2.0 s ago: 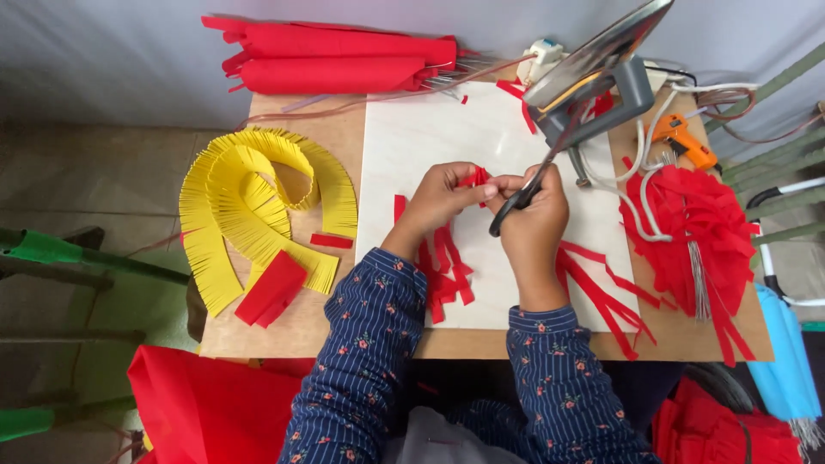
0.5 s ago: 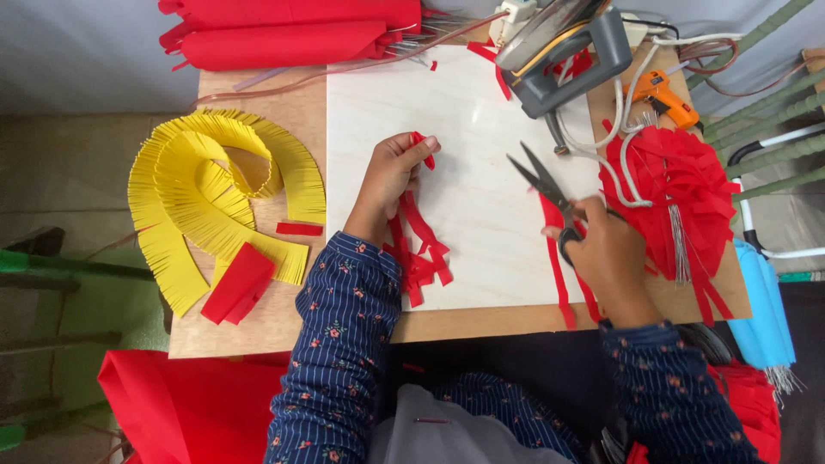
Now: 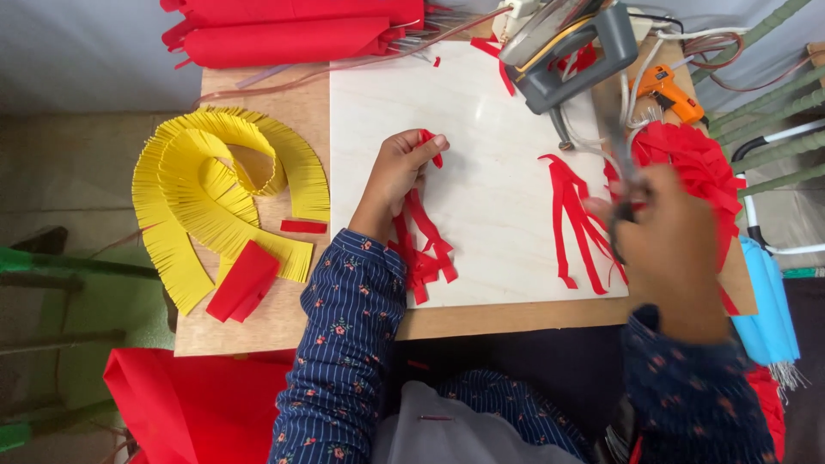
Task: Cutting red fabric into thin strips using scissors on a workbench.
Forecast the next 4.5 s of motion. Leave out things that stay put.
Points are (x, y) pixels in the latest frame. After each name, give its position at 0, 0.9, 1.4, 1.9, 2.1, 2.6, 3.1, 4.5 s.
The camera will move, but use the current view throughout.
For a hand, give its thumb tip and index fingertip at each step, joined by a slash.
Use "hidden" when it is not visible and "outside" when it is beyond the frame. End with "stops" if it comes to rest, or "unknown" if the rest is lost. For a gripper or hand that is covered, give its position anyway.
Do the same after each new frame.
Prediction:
black-handled scissors: (624, 174) (512, 134) (565, 148) (505, 138) (499, 131) (521, 111) (520, 124) (494, 91)
bunch of long red fabric strips: (415, 210) (414, 204) (408, 187) (434, 186) (436, 192) (437, 186) (425, 161) (429, 180)
left hand: (445, 137)/(443, 153) (440, 126)/(443, 134) (387, 108)/(396, 125) (445, 134)/(456, 125) (458, 146)/(461, 146) (461, 145)/(459, 150) (414, 112)/(426, 101) (442, 128)/(458, 141)
right hand: (587, 208)/(628, 191) (453, 143)/(487, 150) (498, 134)/(527, 151) (459, 167)/(484, 167) (454, 164)/(479, 163) (465, 134)/(497, 131) (440, 194)/(481, 171) (439, 115)/(468, 110)

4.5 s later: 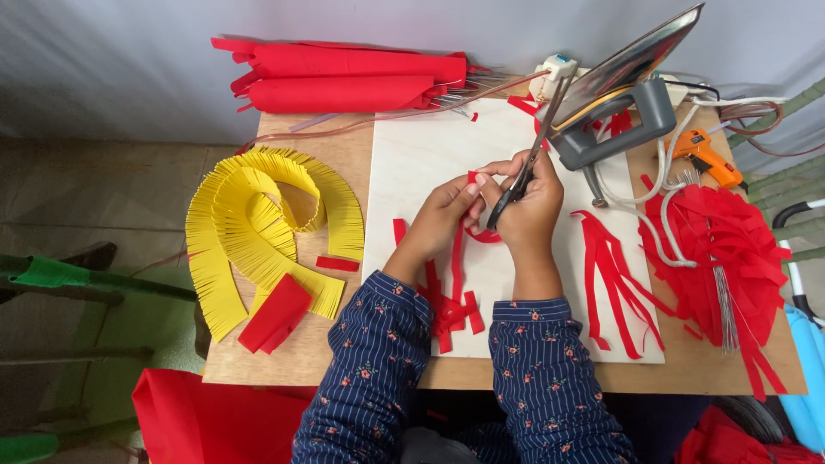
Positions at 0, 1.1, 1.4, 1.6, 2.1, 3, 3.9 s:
black-handled scissors: (531, 157) (459, 293) (528, 235) (535, 214) (564, 218) (571, 219) (535, 272)
bunch of long red fabric strips: (462, 232) (426, 210) (447, 228) (454, 246) (444, 231) (447, 229) (455, 223)
folded red fabric strip: hidden (454, 312) (479, 237) (485, 213) (483, 193) (462, 195) (469, 269)
left hand: (478, 185)/(492, 197) (390, 165)/(404, 168) (448, 173)/(459, 177) (475, 187)/(483, 194) (458, 175)/(463, 174) (435, 166)/(433, 189) (438, 168)/(461, 170)
right hand: (476, 174)/(504, 172) (473, 326)/(476, 308) (484, 255)/(509, 245) (491, 215)/(519, 216) (505, 199)/(545, 218) (516, 203)/(543, 214) (499, 278)/(527, 275)

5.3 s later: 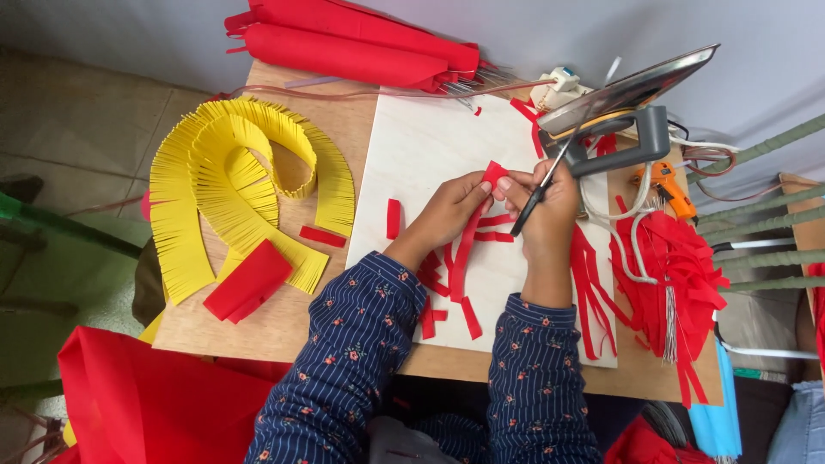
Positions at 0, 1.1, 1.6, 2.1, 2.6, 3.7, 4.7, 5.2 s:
black-handled scissors: (552, 169) (550, 168) (545, 175) (482, 252) (545, 232) (582, 174) (566, 165) (561, 169)
bunch of long red fabric strips: (469, 229) (471, 229) (467, 228) (437, 191) (447, 207) (449, 215) (477, 223) (488, 215)
folded red fabric strip: (472, 318) (472, 318) (472, 318) (472, 318) (490, 285) (475, 165) hidden hidden
left hand: (490, 179)/(496, 201) (486, 186)/(499, 196) (477, 176)/(488, 185) (411, 152)/(419, 146) (428, 153)/(441, 148) (451, 146)/(451, 156) (499, 190)/(496, 190) (495, 173)/(496, 176)
right hand: (500, 176)/(534, 178) (493, 179)/(524, 188) (493, 183)/(521, 181) (473, 294)/(494, 284) (503, 265)/(532, 253) (517, 167)/(558, 179) (510, 179)/(543, 185) (511, 182)/(543, 186)

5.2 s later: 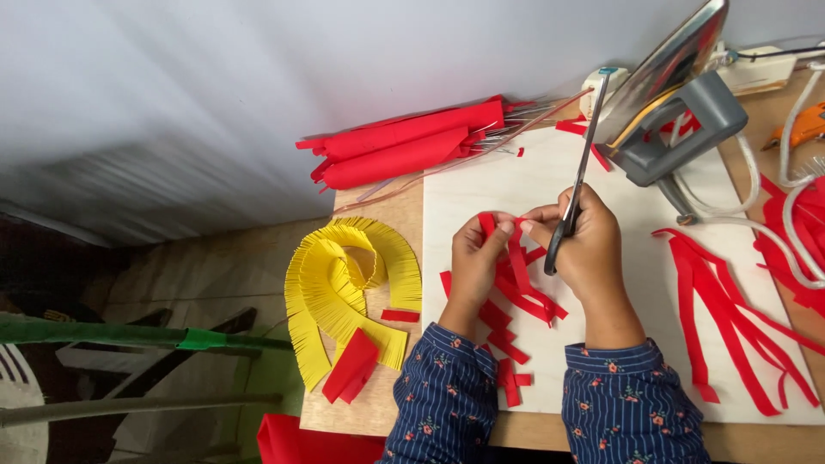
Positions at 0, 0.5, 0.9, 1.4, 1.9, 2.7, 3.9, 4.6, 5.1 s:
black-handled scissors: (575, 196) (565, 189) (554, 193) (540, 202) (538, 204) (519, 215) (493, 244) stops
bunch of long red fabric strips: (514, 264) (520, 269) (519, 276) (521, 283) (516, 287) (484, 273) (483, 289) stops
left hand: (509, 222)/(515, 222) (503, 221)/(525, 220) (508, 225)/(533, 225) (517, 232)/(537, 230) (516, 233)/(535, 233) (456, 213)/(474, 225) (464, 216)/(478, 232) (456, 216)/(471, 231) (455, 217)/(472, 231)
right hand: (526, 225)/(560, 220) (521, 230)/(548, 218) (525, 222)/(544, 217) (528, 226)/(541, 219) (530, 228)/(535, 221) (487, 244)/(520, 231) (476, 268)/(502, 268) (472, 270)/(495, 272) (473, 268)/(494, 271)

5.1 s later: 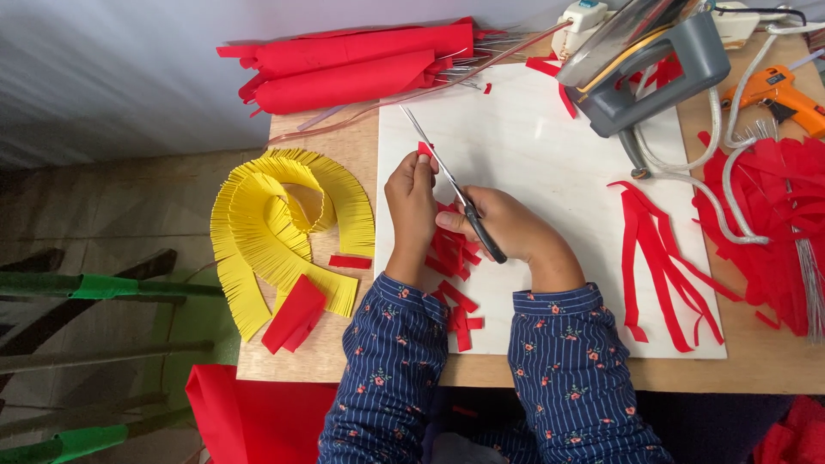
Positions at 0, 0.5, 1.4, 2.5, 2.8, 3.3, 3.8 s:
black-handled scissors: (459, 193) (469, 180) (577, 386) (586, 388) (594, 385) (581, 387) (564, 371)
bunch of long red fabric strips: (443, 238) (438, 231) (520, 335) (529, 335) (539, 334) (533, 338) (482, 331)
left hand: (421, 155)/(439, 173) (430, 139)/(446, 161) (547, 329)/(540, 371) (550, 331)/(533, 367) (574, 326)/(552, 363) (548, 334)/(528, 368) (498, 322)/(495, 353)
right hand: (438, 214)/(458, 218) (447, 209)/(463, 217) (570, 441)/(577, 427) (576, 436)/(597, 430) (588, 435)/(600, 429) (573, 437)/(599, 429) (552, 419)/(569, 411)

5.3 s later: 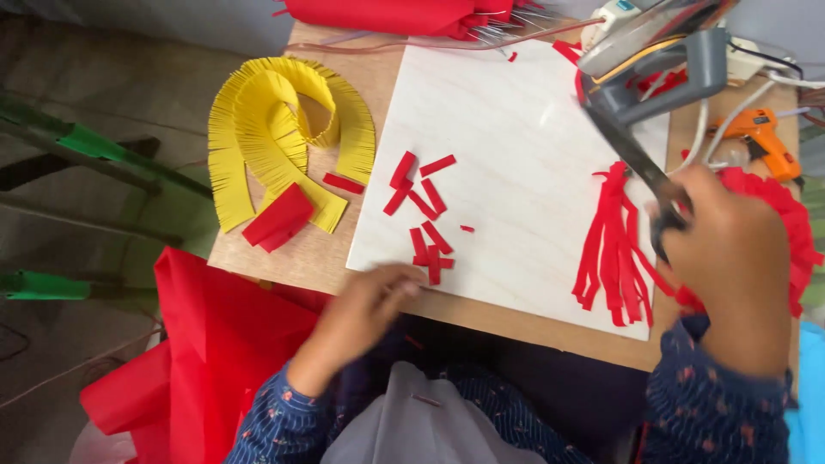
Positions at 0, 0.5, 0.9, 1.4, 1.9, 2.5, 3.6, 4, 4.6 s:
black-handled scissors: (657, 183) (624, 364) (621, 378) (501, 383) (545, 389) (618, 387) (548, 389) (509, 312) (444, 212)
folded red fabric strip: (343, 183) (350, 183) (390, 239) (464, 385) (500, 399) (556, 383) (458, 360) (383, 358) (396, 345)
left hand: (412, 291)/(424, 288) (346, 188)/(345, 174) (380, 235)/(376, 239) (463, 388)/(452, 385) (429, 374)/(421, 364) (452, 344)/(471, 318) (405, 322)/(405, 317) (380, 333)/(384, 328) (407, 318)/(405, 316)
right hand: (666, 213)/(669, 189) (578, 362)/(598, 370) (557, 385)/(586, 377) (456, 389)/(490, 384) (478, 395)/(502, 397) (540, 375)/(580, 381) (511, 408)/(530, 398) (482, 341)/(498, 340) (469, 245)/(466, 231)

